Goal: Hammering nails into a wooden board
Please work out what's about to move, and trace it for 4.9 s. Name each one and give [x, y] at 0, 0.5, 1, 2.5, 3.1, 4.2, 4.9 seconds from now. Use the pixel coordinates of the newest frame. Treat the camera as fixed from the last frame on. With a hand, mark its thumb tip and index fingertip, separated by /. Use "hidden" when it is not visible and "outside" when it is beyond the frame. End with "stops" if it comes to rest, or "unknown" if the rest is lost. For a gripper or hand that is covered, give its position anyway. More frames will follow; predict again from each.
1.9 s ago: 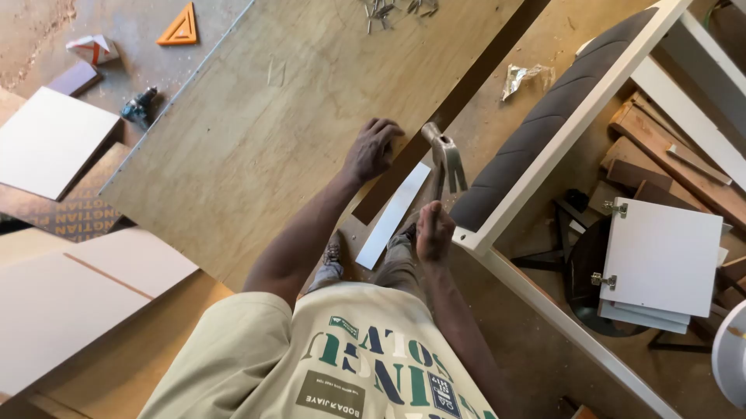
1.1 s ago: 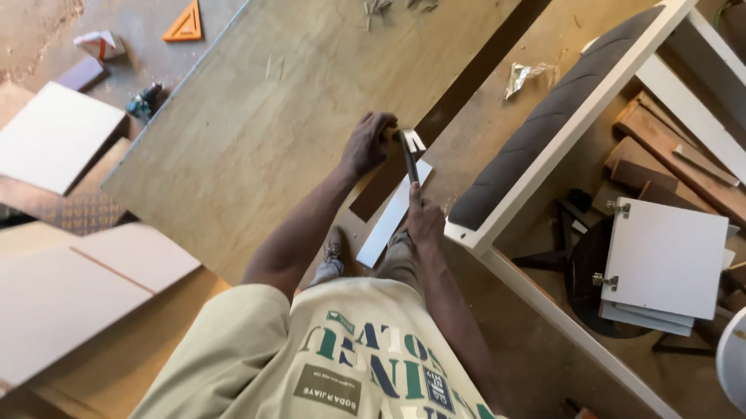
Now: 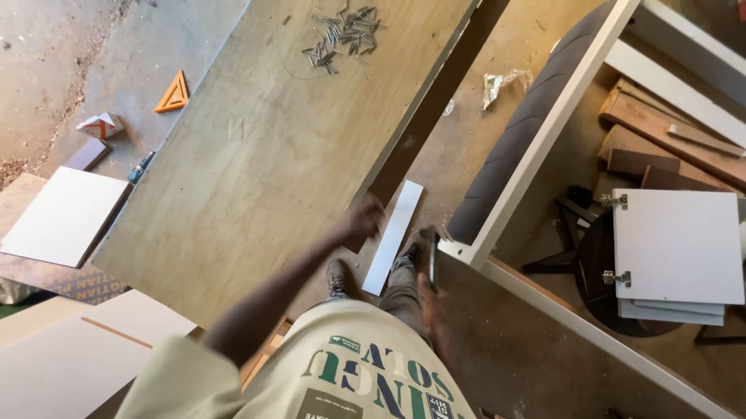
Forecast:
steel claw hammer: [431, 258] [383, 256] [421, 260] [344, 253] [342, 242] [400, 308] [383, 297]
small steel nail: hidden [358, 289] [386, 294] [336, 215] [329, 207] hidden hidden
left hand: [378, 226]/[381, 219] [353, 296]/[357, 277] [389, 290]/[388, 285] [336, 221]/[333, 221] [319, 221]/[328, 210] [322, 122]/[321, 118] [321, 77]/[315, 80]
right hand: [420, 278]/[422, 289] [359, 294]/[360, 306] [394, 286]/[389, 296] [341, 280]/[338, 304] [338, 267]/[341, 290] [395, 336]/[402, 319] unknown

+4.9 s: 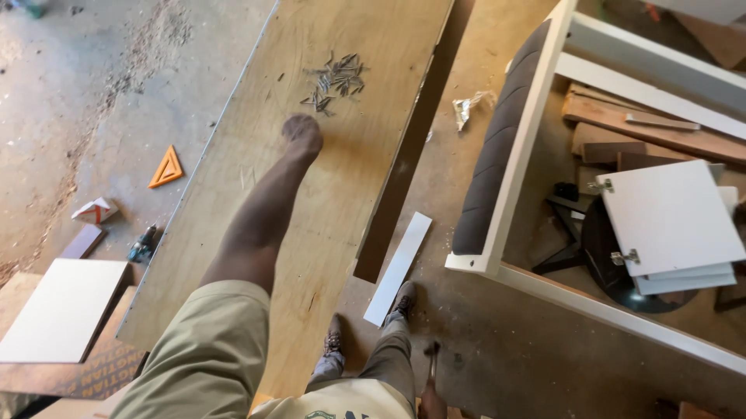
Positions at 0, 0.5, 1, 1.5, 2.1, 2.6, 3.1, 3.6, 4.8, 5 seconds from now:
steel claw hammer: [412, 325] [396, 313] [438, 354] [416, 396] [312, 407] [320, 332] [333, 321] [337, 329] outside outside
small steel nail: hidden hidden [397, 381] [336, 289] [334, 288] [332, 287] hidden hidden hidden hidden
left hand: [313, 128]/[307, 132] [364, 355]/[375, 345] [403, 386]/[400, 382] [341, 288]/[341, 288] [330, 292]/[334, 292] [327, 289]/[330, 290] [325, 285]/[327, 286] [321, 282]/[324, 276] [298, 107]/[298, 100] [302, 124]/[300, 126]

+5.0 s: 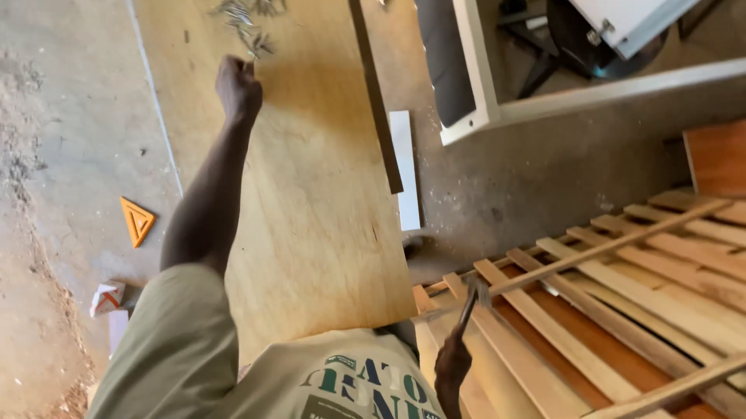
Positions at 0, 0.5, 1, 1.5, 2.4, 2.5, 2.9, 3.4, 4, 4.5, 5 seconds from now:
steel claw hammer: [469, 310] [417, 252] [415, 275] [455, 296] [428, 292] [422, 288] [424, 294] [427, 287] [418, 273] [445, 286] [451, 307]
small steel nail: [252, 62] [356, 235] [387, 307] [395, 285] [407, 249] [408, 250] [408, 253] hidden hidden hidden hidden
left hand: [251, 72]/[251, 76] [358, 236]/[353, 234] [386, 307]/[386, 297] [407, 265]/[409, 265] [407, 252]/[406, 252] [406, 252]/[406, 253] [402, 251]/[406, 251] [409, 239]/[410, 237] [406, 232]/[409, 233] [338, 143]/[347, 134] [266, 82]/[273, 36]
right hand: [452, 340]/[462, 322] [405, 279]/[411, 295] [395, 300]/[395, 311] [424, 317]/[423, 323] [425, 325]/[418, 327] [427, 319]/[414, 334] [432, 321]/[418, 344] [428, 318]/[416, 339] [421, 316]/[424, 297] [441, 323]/[442, 312] [452, 325]/[438, 359]

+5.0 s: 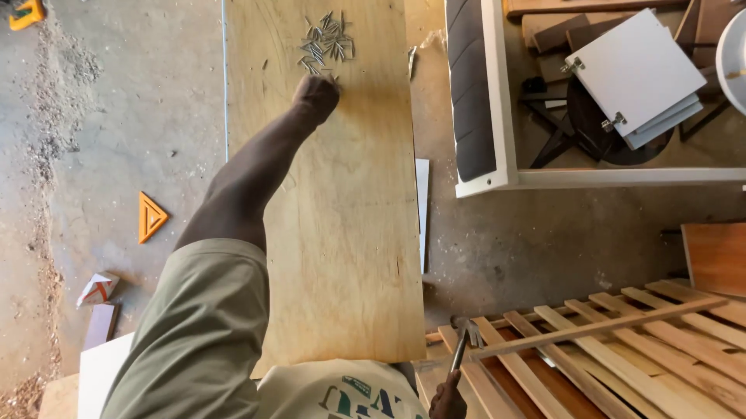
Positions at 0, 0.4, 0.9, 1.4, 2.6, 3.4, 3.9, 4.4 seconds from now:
steel claw hammer: [460, 348] [461, 338] [456, 366] [452, 362] [428, 351] [436, 347] [385, 414] outside
small steel nail: [335, 79] [374, 177] [431, 318] [433, 321] hidden hidden hidden hidden
left hand: [320, 112]/[335, 75] [388, 229]/[391, 227] [430, 322]/[429, 320] [431, 323]/[429, 321] [421, 295]/[425, 298] [418, 293]/[428, 298] [316, 165]/[323, 165] [280, 69]/[280, 62]
right hand: [459, 366]/[442, 400] [441, 376]/[450, 365] [434, 404]/[438, 395] [447, 395]/outside [419, 384]/[426, 371] [430, 388]/[435, 369] unknown

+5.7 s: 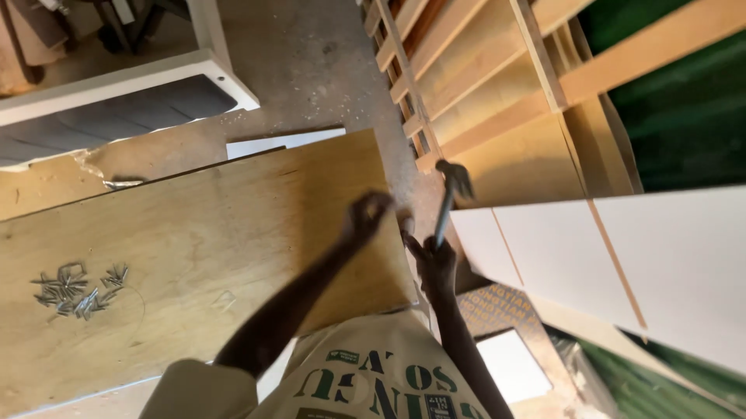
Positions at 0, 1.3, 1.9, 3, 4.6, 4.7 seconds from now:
steel claw hammer: [446, 205] [395, 139] [392, 160] [400, 169] hidden [445, 261]
small steel nail: [393, 206] [364, 137] [369, 134] [355, 134] hidden hidden
small steel nail: hidden hidden hidden hidden [111, 267] [126, 260]
left hand: [386, 203]/[389, 199] [369, 136]/[365, 138] [371, 134]/[369, 137] [350, 134]/[354, 134] [106, 271]/[103, 258] [130, 261]/[130, 257]
right hand: [411, 233]/[421, 249] [373, 174]/[384, 178] [401, 203]/[404, 198] [407, 206]/[404, 203] unknown

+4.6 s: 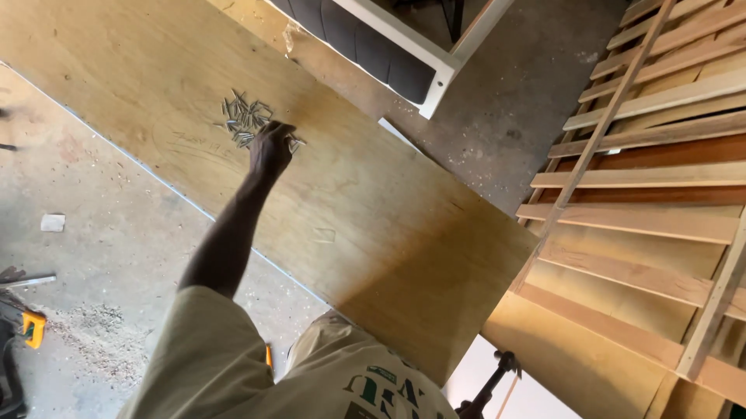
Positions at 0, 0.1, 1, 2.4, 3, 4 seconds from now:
steel claw hammer: hidden [492, 383] [488, 402] [527, 318] [513, 317] [501, 307]
small steel nail: [293, 139] [299, 142] [510, 276] [520, 279] [519, 280] [519, 269]
left hand: [287, 137]/[296, 128] [300, 145]/[304, 143] [513, 279]/[514, 278] [519, 282]/[520, 281] [520, 277]/[517, 279] [515, 262]/[521, 272]

